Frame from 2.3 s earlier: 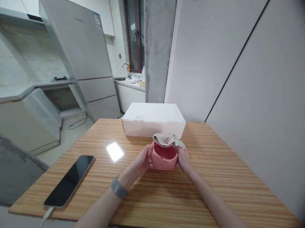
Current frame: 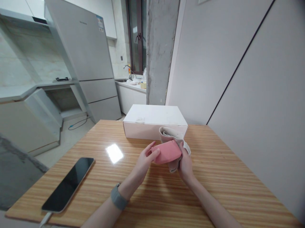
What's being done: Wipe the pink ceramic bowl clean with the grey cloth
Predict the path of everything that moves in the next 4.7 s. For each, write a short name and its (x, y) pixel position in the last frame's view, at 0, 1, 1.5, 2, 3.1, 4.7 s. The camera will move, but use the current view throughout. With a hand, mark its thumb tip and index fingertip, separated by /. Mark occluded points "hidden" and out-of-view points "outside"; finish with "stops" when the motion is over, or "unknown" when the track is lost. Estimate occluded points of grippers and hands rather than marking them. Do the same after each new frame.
pink ceramic bowl: (166, 152) (169, 157) (168, 160) (161, 156) (160, 158) (165, 158)
grey cloth: (175, 144) (180, 147) (182, 147) (171, 151) (170, 152) (177, 147)
left hand: (158, 149)/(156, 141) (157, 148)/(162, 146) (164, 156)/(165, 145) (154, 144)/(162, 145) (159, 148)/(162, 144) (162, 155)/(161, 144)
right hand: (180, 142)/(173, 140) (181, 150)/(176, 138) (184, 146)/(177, 138) (174, 157)/(169, 142) (168, 164)/(164, 147) (179, 144)/(171, 140)

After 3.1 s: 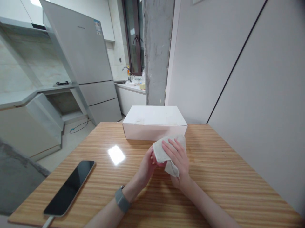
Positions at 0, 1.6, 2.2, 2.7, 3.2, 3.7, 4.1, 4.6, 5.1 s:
pink ceramic bowl: (160, 159) (165, 158) (162, 155) (162, 155) (158, 156) (163, 154) (151, 153) (169, 150) (158, 156)
grey cloth: (169, 152) (176, 147) (172, 150) (175, 151) (167, 153) (165, 153) (164, 153) (186, 152) (171, 155)
left hand: (158, 149)/(161, 145) (161, 156)/(160, 144) unknown
right hand: (168, 164)/(163, 147) (178, 144)/(170, 140) (175, 153)/(170, 140) (176, 151)/(169, 140) (171, 158)/(165, 144) unknown

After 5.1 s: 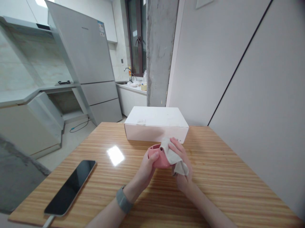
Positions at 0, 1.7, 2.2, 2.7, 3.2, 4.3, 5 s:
pink ceramic bowl: (160, 157) (169, 151) (165, 155) (161, 152) (162, 151) (156, 151) (160, 151)
grey cloth: (173, 156) (184, 153) (178, 153) (180, 149) (179, 156) (173, 155) (173, 153)
left hand: (158, 150)/(162, 145) (159, 151)/(162, 144) (165, 157)/(160, 145) (159, 150)/(152, 142) (150, 144)/(159, 147) (146, 142)/(165, 155) (158, 151)/(157, 143)
right hand: (176, 160)/(170, 146) (183, 149)/(179, 139) (178, 149)/(171, 140) (187, 143)/(181, 137) (180, 142)/(173, 140) (173, 148)/(166, 149) (175, 147)/(169, 146)

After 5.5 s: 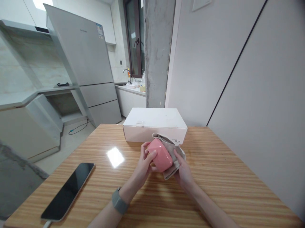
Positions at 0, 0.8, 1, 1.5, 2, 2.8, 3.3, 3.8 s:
left hand: (155, 149)/(152, 143) (167, 164)/(153, 139) (159, 153)/(151, 139) (167, 165)/(154, 140) (158, 151)/(156, 144) (162, 157)/(154, 142) (169, 169)/(155, 141) (158, 153)/(157, 144)
right hand: (173, 149)/(167, 148) (174, 149)/(169, 148) (174, 149)/(170, 147) (174, 149)/(170, 147) (176, 149)/(171, 147) (177, 150)/(170, 156) (174, 151)/(170, 149) (175, 151)/(171, 149)

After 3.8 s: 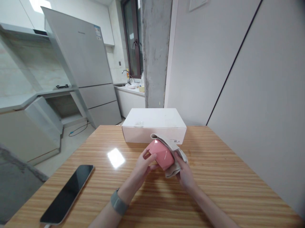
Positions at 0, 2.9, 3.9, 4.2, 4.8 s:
grey cloth: (174, 153) hidden (171, 148) (174, 150) (173, 153)
left hand: (157, 153)/(156, 145) (161, 157)/(154, 143) (160, 161)/(157, 145) (167, 168)/(157, 144) (168, 169)/(154, 142)

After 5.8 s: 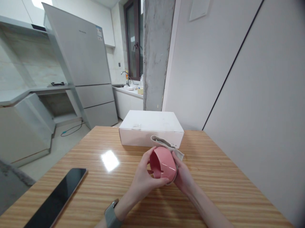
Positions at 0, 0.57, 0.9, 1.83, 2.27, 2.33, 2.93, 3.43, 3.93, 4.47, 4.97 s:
pink ceramic bowl: (163, 165) (157, 161) (156, 160) (156, 159) (152, 157) (152, 157) (149, 161) (154, 158) (153, 155) (152, 155) (174, 159)
grey cloth: (172, 151) (171, 160) (170, 159) (169, 161) (163, 162) (164, 161) (160, 160) (167, 158) (168, 160) (206, 190) (211, 209)
left hand: (168, 179)/(157, 147) (159, 164)/(148, 147) (162, 169)/(147, 144) (162, 171)/(149, 144) (152, 156)/(144, 143) (155, 159)/(144, 144) (147, 150)/(153, 150) (153, 156)/(153, 148) (159, 166)/(144, 140) (157, 166)/(146, 142) (180, 174)/(166, 139)
right hand: (172, 150)/(162, 151) (170, 154)/(159, 155) (170, 152)/(159, 152) (169, 154)/(159, 153) (164, 171)/(160, 162) (166, 165)/(160, 159) (162, 170)/(157, 156) (168, 158)/(160, 153) (170, 155)/(162, 154) (206, 172)/(198, 177) (216, 198)/(214, 184)

